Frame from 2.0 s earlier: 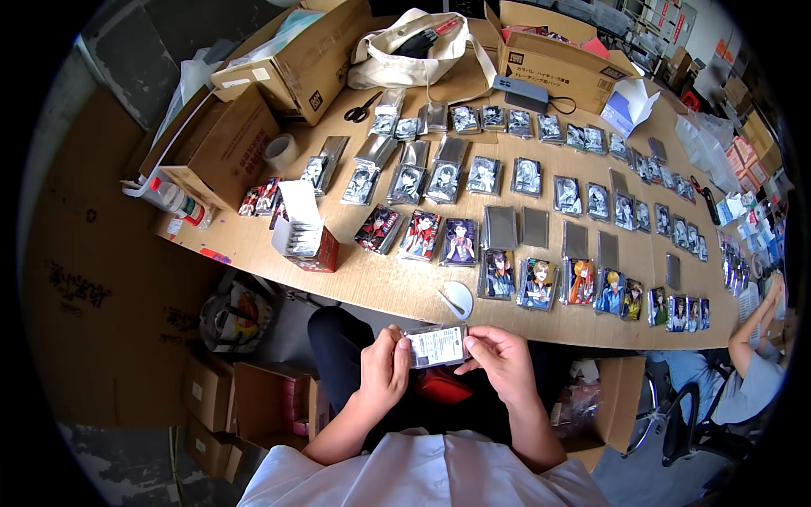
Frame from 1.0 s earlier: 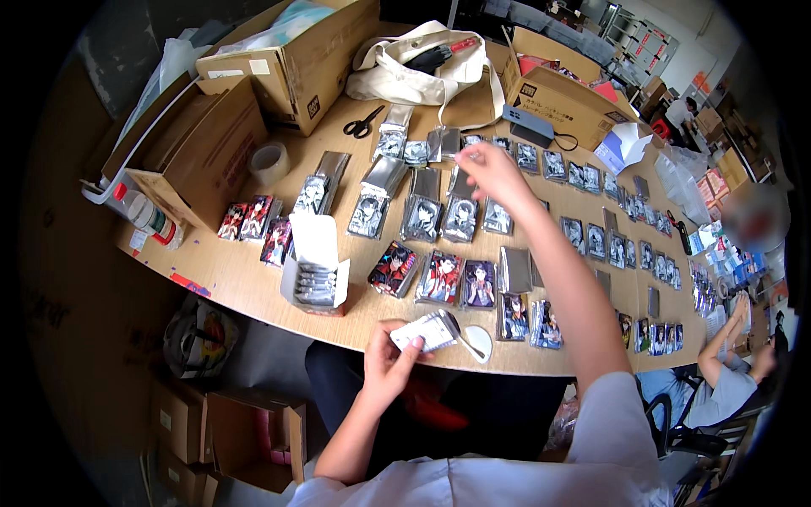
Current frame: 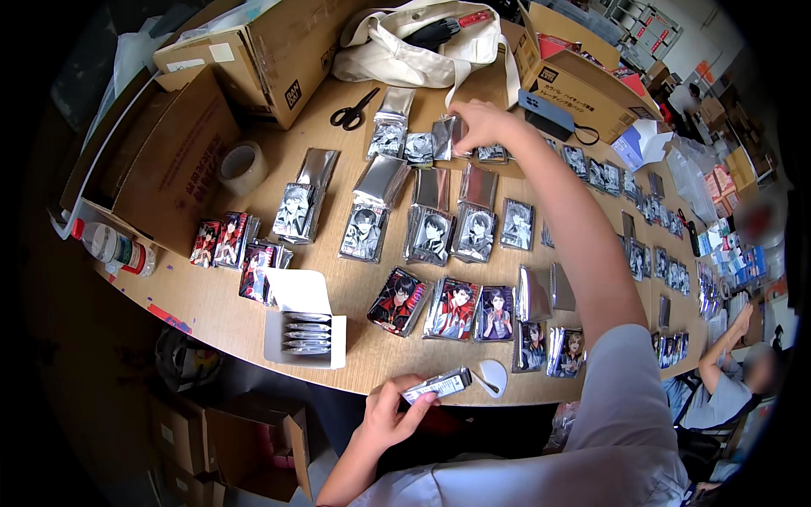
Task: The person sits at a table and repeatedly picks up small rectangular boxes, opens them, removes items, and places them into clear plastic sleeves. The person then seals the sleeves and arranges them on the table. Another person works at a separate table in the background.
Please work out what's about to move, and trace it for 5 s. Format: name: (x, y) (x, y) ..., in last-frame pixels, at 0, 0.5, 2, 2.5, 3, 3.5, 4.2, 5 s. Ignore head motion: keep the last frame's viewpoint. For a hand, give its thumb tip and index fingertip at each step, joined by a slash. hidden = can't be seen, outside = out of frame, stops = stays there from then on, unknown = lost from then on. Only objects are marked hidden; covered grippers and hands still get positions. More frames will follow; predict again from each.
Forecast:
silver foil card pack with label: (437, 385) (435, 387) (433, 375) (429, 372) (429, 365) (428, 361) (477, 424) (494, 449)
stack of silver foil pouches: (445, 137) (440, 116) (439, 106) stops
stack of black-and-white character cards: (418, 147) (418, 147) (425, 143) (424, 147) (420, 141) (435, 147) stops
left hand: (429, 393)/(417, 384) (424, 393)/(411, 384) (428, 382)/(416, 371) (424, 379)/(412, 369) (424, 375)/(412, 364) (420, 371)/(412, 358) (463, 428)/(459, 412) (466, 452)/(466, 460)
right hand: (458, 151)/(449, 111) (452, 134)/(442, 102) (421, 147)/(443, 145) (435, 140)/(440, 141) (415, 158)/(428, 143) (448, 194)/(453, 178) (511, 419)/(515, 406) (519, 428)/(512, 424)

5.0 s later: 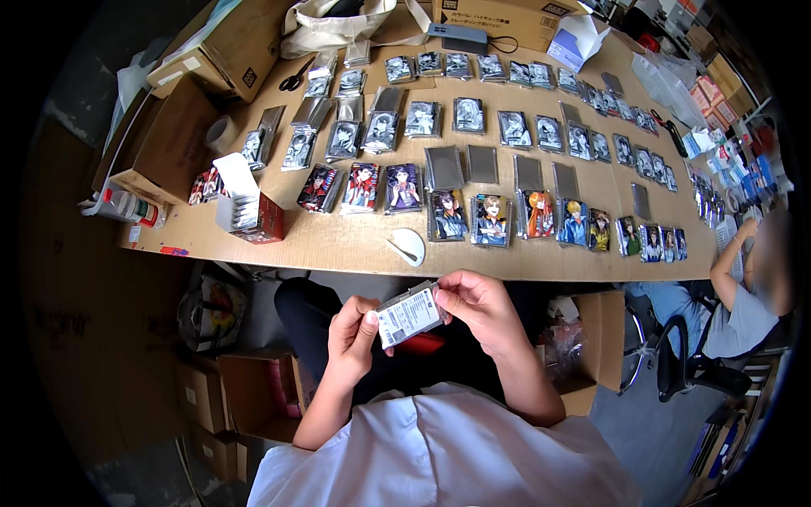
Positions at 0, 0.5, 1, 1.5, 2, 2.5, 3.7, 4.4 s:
silver foil card pack with label: (409, 314) (407, 308) (401, 312) (409, 302) (415, 293) (417, 312) (422, 278) (443, 260)
left hand: (373, 308)/(380, 323) (374, 313)/(373, 315) (372, 307)/(371, 318) (386, 314)/(380, 318) (387, 313)/(381, 309) (355, 329)/(363, 298) (397, 231)/(432, 221) (414, 208)/(452, 200)
right hand: (436, 293)/(431, 291) (435, 281)/(435, 272) (424, 296)/(421, 280) (435, 276)/(431, 270) (452, 266)/(447, 261) (463, 301)/(471, 301) (438, 318)/(437, 294) (465, 292)/(455, 268)

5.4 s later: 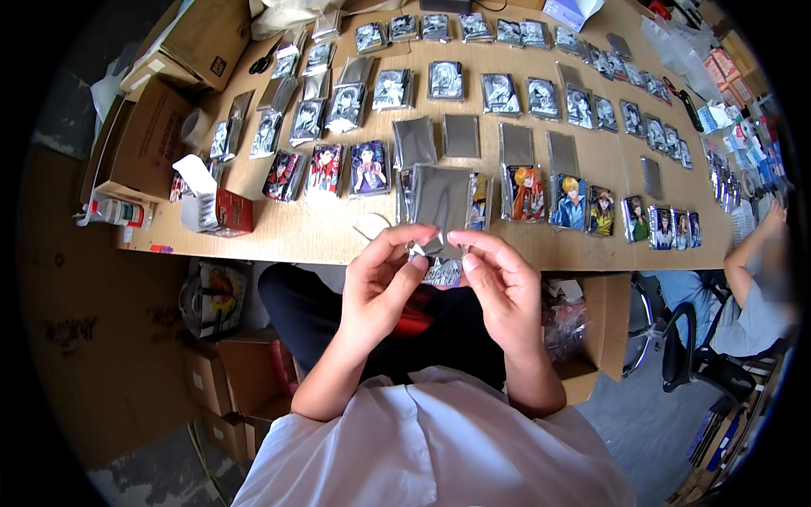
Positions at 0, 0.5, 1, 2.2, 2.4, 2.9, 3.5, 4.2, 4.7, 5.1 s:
silver foil card pack with label: (440, 215) (423, 243) (422, 256) (482, 189) (484, 204) (408, 236) (430, 41) (322, 205) (322, 211) (323, 214)
stack of black-and-white character cards: (436, 27) (436, 27) (436, 27) (436, 27) (436, 27) (436, 27) (436, 27) (436, 27) (453, 34) (452, 40)
left hand: (418, 263)/(424, 227) (385, 273)/(367, 218) (382, 208)/(437, 194) (434, 155)/(482, 134) (433, 171)/(482, 146) (372, 213)/(418, 181) (325, 217)/(323, 192) (297, 210)/(313, 201) (300, 220)/(314, 212) (302, 223)/(316, 212)
right hand: (462, 263)/(452, 234) (412, 313)/(411, 263) (411, 328)/(416, 275) (484, 250)/(540, 191) (483, 259)/(541, 204) (429, 278)/(448, 231) (442, 52)/(454, 35) (339, 160)/(348, 161) (445, 25)/(459, 22) (435, 34)/(458, 27)

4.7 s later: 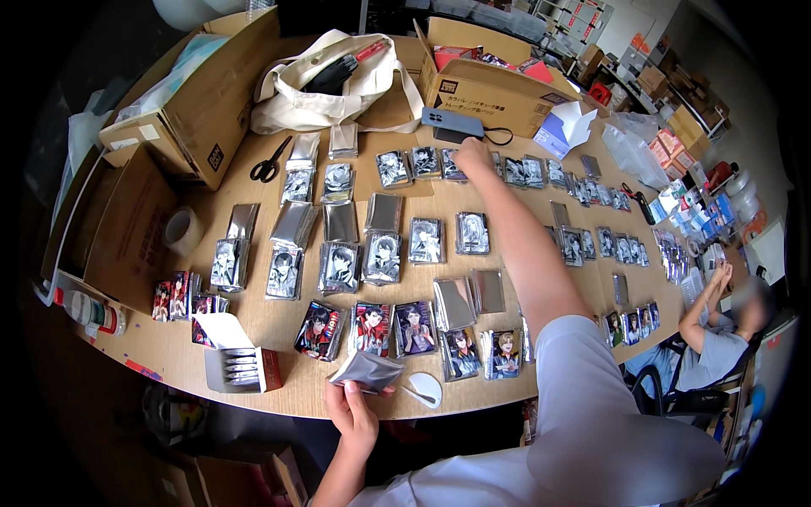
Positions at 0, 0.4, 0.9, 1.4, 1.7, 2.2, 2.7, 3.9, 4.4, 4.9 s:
silver foil card pack with label: (367, 370) (368, 372) (378, 348) (398, 338) (404, 352) hidden hidden hidden hidden hidden
stack of black-and-white character cards: (454, 164) (449, 167) (461, 176) (423, 351) (407, 344) (456, 174) stops
blue phone with power bank: (452, 124) (452, 124) (452, 124) (452, 124) (452, 124) (452, 124) (452, 124) (456, 121) (257, 152) (175, 227)
left hand: (347, 380)/(355, 369) (349, 383)/(356, 369) (356, 355)/(370, 342) (402, 359)/(401, 333) (386, 364)/(395, 336) (344, 389)/(348, 378) (329, 402)/(334, 392) (350, 402)/(348, 390) (357, 395)/(351, 385) (359, 388)/(355, 386)
right hand: (451, 155)/(462, 151) (437, 162)/(456, 154) (452, 175)/(459, 152) (423, 356)/(402, 310) (418, 365)/(391, 324) (443, 177)/(450, 156) (438, 171)/(452, 159) (474, 141)/(468, 110) (289, 150)/(261, 127) (199, 210)/(167, 207)

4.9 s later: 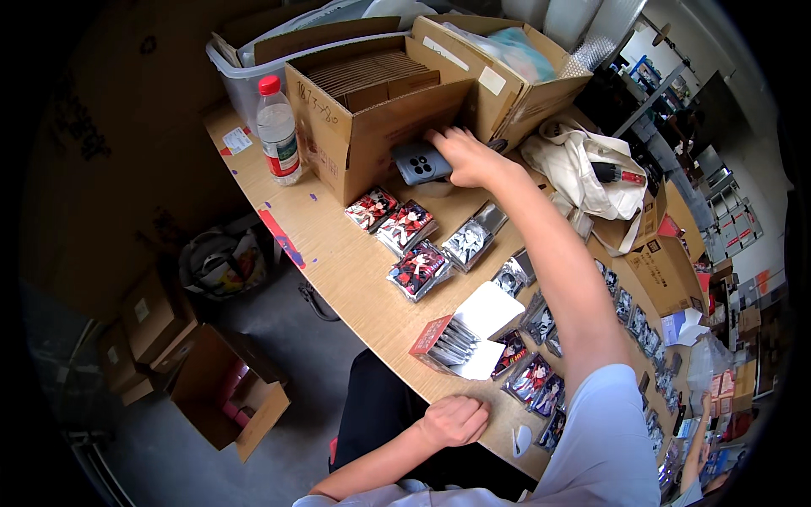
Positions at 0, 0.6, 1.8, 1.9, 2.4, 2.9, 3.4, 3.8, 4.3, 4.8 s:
silver foil card pack with label: hidden hidden hidden hidden (414, 356) (496, 423) (521, 438) (512, 435) stops
blue phone with power bank: (427, 161) (434, 156) (456, 168) stops
white letter opener: (521, 440) (521, 440) (520, 437) (510, 426) (494, 421) (507, 437) (532, 467) (525, 474) (527, 471) (526, 467)
left hand: (480, 409)/(483, 406) (478, 410)/(481, 405) (422, 326)/(424, 321) (424, 323)/(424, 319) (381, 377)/(376, 354) (489, 407)/(497, 406) (513, 433)/(512, 420) (503, 435)/(500, 421) stops
right hand: (454, 169)/(428, 137) (461, 174)/(442, 126) (516, 463)/(537, 449) (505, 445)/(529, 431) (498, 434)/(516, 421) (506, 444)/(520, 440) (538, 461)/(536, 448) (531, 468)/(529, 452) (538, 463)/(524, 470) (536, 461)/(524, 466)

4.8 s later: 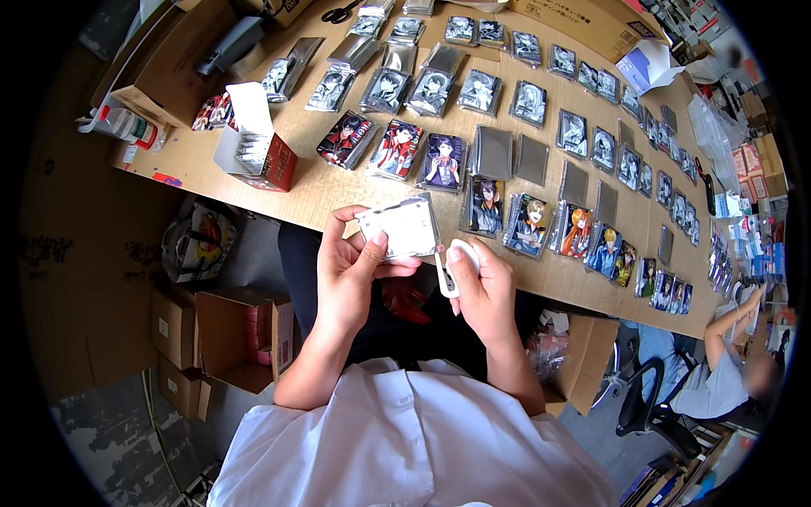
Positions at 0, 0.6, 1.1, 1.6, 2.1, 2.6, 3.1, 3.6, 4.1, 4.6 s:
silver foil card pack with label: (399, 228) (410, 236) (395, 229) (381, 228) (378, 232) (384, 271) (346, 229) (395, 231) (415, 244) (405, 242)
white letter opener: (456, 266) (465, 253) (448, 234) (435, 242) (436, 243) (443, 209) (397, 215) stops
left hand: (379, 231)/(370, 211) (390, 237)/(376, 217) (377, 237)/(361, 219) (403, 237)/(387, 218) (405, 241)/(390, 222) (401, 279)/(387, 255) (299, 231)/(339, 216) (348, 227)/(388, 217) (377, 238)/(376, 265) (358, 244)/(352, 270)
right hand: (449, 250)/(446, 264) (456, 234)/(453, 252) (438, 216)/(436, 232) (426, 222)/(426, 244) (427, 225)/(434, 246) (443, 185)/(438, 192) (399, 221)/(412, 209) (441, 231)/(440, 216) (459, 240)/(448, 229) (487, 229)/(477, 226)

